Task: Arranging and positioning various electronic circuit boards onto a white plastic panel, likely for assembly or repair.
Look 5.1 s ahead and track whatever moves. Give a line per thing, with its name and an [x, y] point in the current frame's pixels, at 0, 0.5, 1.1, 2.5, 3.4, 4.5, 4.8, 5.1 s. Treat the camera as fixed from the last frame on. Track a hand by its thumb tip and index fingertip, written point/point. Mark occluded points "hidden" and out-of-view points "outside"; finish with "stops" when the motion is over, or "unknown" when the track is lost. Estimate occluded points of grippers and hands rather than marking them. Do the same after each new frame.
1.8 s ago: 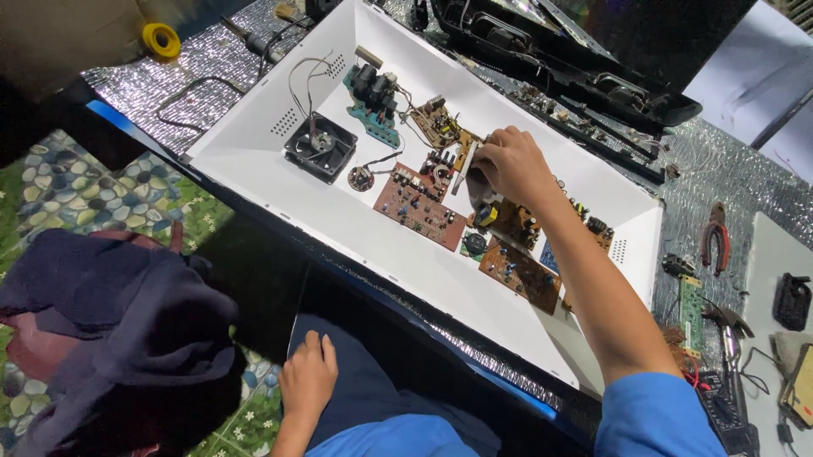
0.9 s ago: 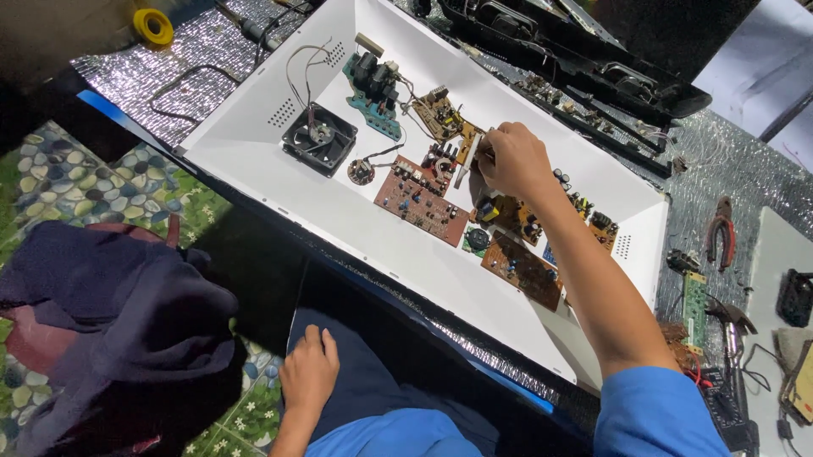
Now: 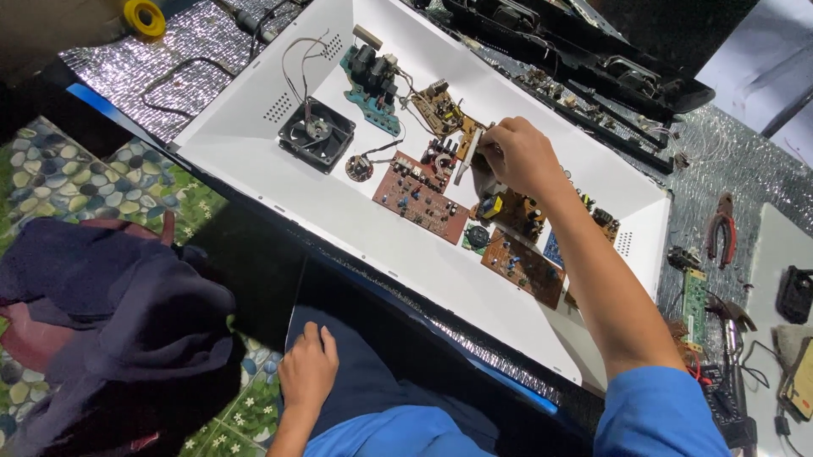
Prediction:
right hand: [488, 154]/[484, 144] [486, 156]/[482, 147] [485, 158]/[481, 153] [486, 160]/[485, 155] [520, 171]/[516, 170] [478, 154]/[473, 153] [468, 148]/[461, 137] [463, 133]/[456, 129]

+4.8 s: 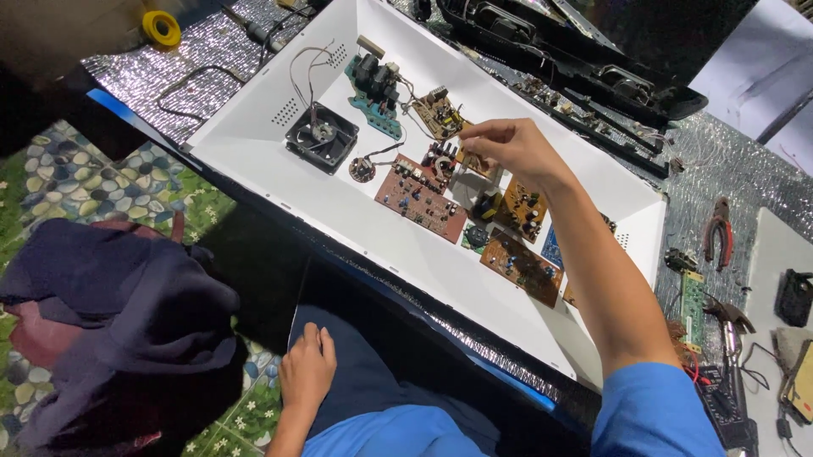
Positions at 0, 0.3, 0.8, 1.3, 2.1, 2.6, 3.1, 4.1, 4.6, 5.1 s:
left hand: [324, 334]/[318, 345] [324, 334]/[318, 346] [324, 334]/[317, 345] [323, 334]/[316, 345] [360, 316]/[318, 302] [359, 313]/[316, 295] stops
right hand: [466, 146]/[460, 137] [461, 132]/[455, 129] [448, 134]/[448, 132] [446, 136]/[452, 135] [467, 126]/[462, 118] [459, 131]/[457, 127] [449, 138]/[446, 130] [439, 142]/[434, 137] [437, 136]/[433, 135] [442, 142]/[438, 137]

